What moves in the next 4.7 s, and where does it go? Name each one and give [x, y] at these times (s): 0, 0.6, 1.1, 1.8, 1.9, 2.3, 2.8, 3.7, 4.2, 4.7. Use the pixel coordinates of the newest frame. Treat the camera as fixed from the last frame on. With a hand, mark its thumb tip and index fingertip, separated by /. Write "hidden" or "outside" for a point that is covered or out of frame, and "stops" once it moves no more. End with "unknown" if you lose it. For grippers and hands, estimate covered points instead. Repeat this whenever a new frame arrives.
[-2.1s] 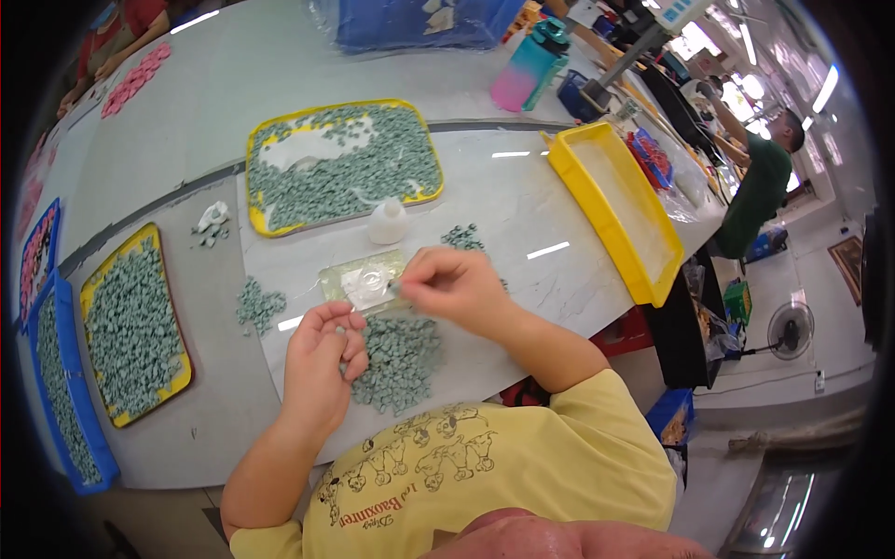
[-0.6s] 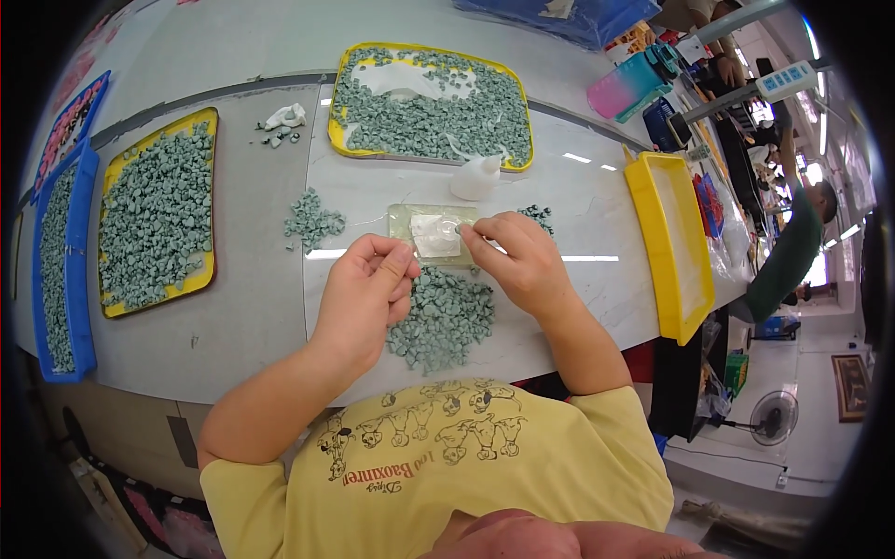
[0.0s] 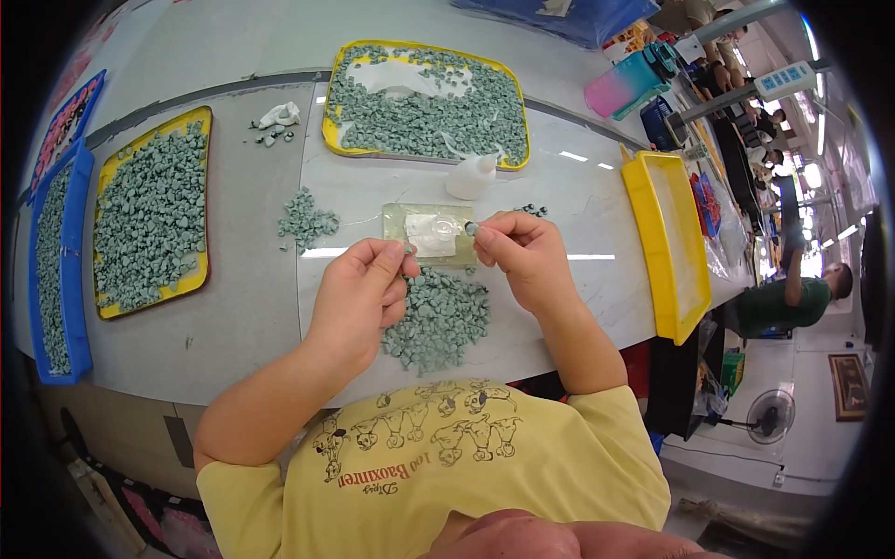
small green and black plastic part: [471, 228] [501, 213] [560, 194] [588, 192] [588, 193] [590, 197] [522, 192] hidden hidden hidden
small green plastic cap: [410, 249] [397, 233] [423, 236] [446, 240] [448, 239] [455, 241] hidden hidden hidden hidden
left hand: [397, 246]/[407, 253] [386, 232]/[391, 238] [419, 239]/[417, 234] [443, 241]/[441, 239] [445, 241]/[444, 238] [452, 244]/[450, 242] [410, 249]/[414, 249] [409, 346]/[415, 355] [529, 340]/[526, 354] [619, 379]/[612, 389]
right hand: [481, 233]/[478, 236] [510, 219]/[509, 224] [568, 202]/[564, 201] [596, 201]/[592, 198] [596, 201]/[592, 197] [599, 206]/[595, 204] [538, 191]/[534, 191] [306, 111]/[312, 100] [617, 265]/[612, 254] [665, 302]/[661, 289]

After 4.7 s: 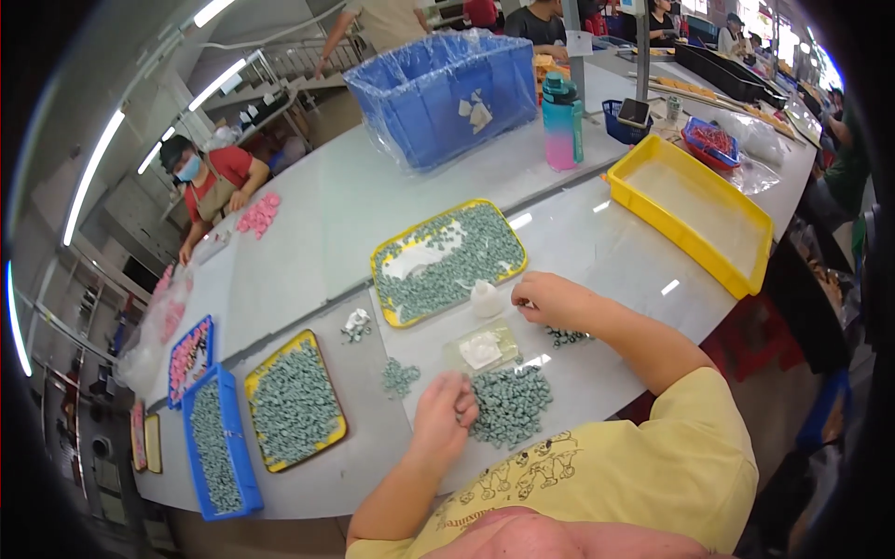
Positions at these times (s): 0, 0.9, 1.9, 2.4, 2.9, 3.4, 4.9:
small green and black plastic part: hidden hidden [423, 335] [415, 341] [413, 355] [411, 361] hidden
left hand: [454, 375]/[459, 382] [410, 356]/[417, 357] [399, 355]/[404, 361] [399, 358]/[404, 367] [402, 359]/[407, 368] [401, 361]/[407, 369] [411, 353]/[419, 352]
right hand: [528, 311]/[522, 305] [525, 318]/[528, 319] [441, 343]/[427, 336] [419, 339]/[421, 340] [421, 357]/[415, 352] [418, 365]/[411, 360] [465, 329]/[457, 325]

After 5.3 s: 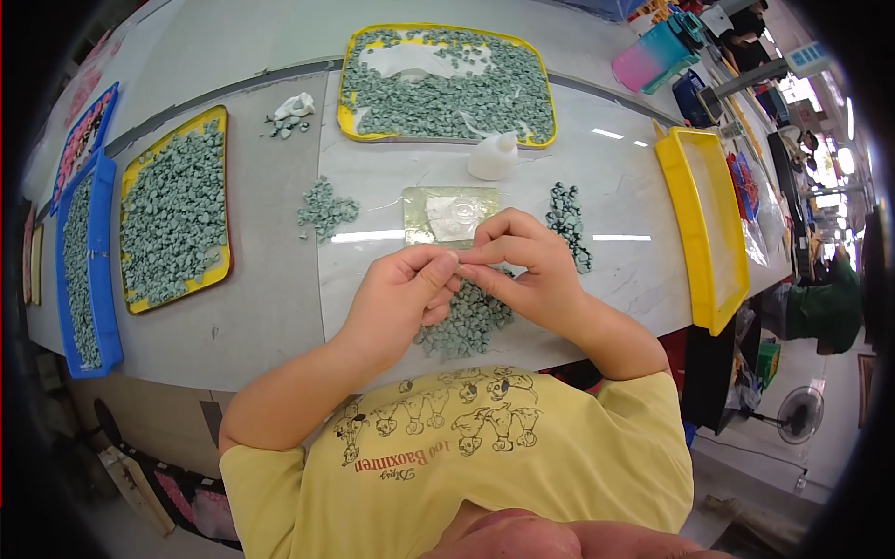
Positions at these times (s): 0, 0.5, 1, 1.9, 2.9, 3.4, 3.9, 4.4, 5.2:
small green and black plastic part: hidden [447, 277] [481, 217] [459, 235] [427, 264] hidden hidden hidden hidden
left hand: [443, 249]/[459, 270] [439, 250]/[447, 286] [438, 250]/[455, 248] [424, 240]/[429, 268] [409, 240]/[420, 275] [431, 250]/[432, 283] [445, 253]/[459, 263] [444, 257]/[453, 263] [422, 243]/[434, 226]
right hand: [472, 272]/[465, 255] [466, 288]/[458, 270] [501, 246]/[490, 226] [471, 241]/[469, 237] [437, 280]/[436, 272] [542, 250]/[532, 238] [506, 268]/[496, 255] [470, 271]/[463, 254] [476, 233]/[468, 211]

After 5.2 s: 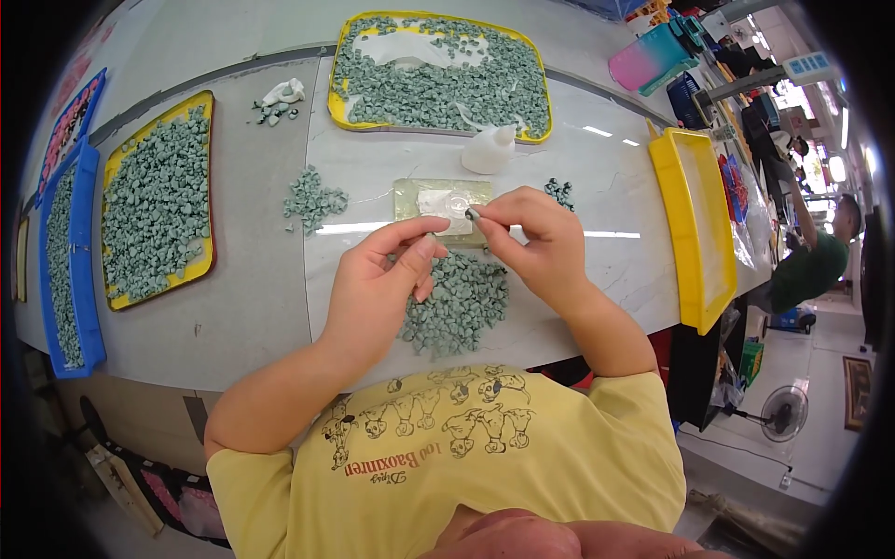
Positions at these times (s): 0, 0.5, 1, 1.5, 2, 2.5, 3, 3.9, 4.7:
small green and black plastic part: [471, 214] [467, 233] [443, 252] [435, 260] hidden hidden hidden hidden hidden
small green and black plastic part: hidden hidden hidden hidden hidden hidden [457, 247] [454, 207] [434, 247]
left hand: [428, 243]/[441, 224] [425, 232]/[432, 257] [426, 237]/[422, 283] [419, 243]/[422, 283] [445, 251]/[435, 288] [418, 232]/[433, 236] [439, 244]/[453, 249] [418, 245]/[424, 238] [402, 236]/[402, 278]
right hand: [484, 232]/[478, 209] [481, 242]/[475, 229] [463, 270]/[456, 252] [446, 276]/[444, 266] [552, 230]/[547, 217] [509, 243]/[491, 224] [476, 256]/[467, 240] [481, 239]/[464, 212] [441, 265]/[439, 252]

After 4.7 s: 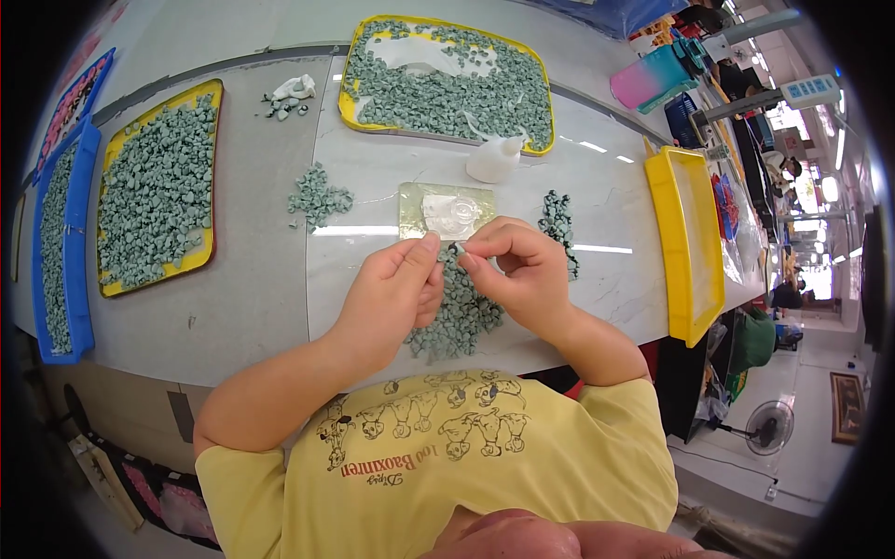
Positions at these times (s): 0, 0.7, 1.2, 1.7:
left hand: [432, 236]/[430, 277] [430, 241]/[437, 282] [438, 239]/[452, 272] [436, 240]/[448, 270]
right hand: [465, 267]/[465, 253] [460, 269]/[466, 260] [475, 243]/[467, 247] [470, 266]/[472, 256]

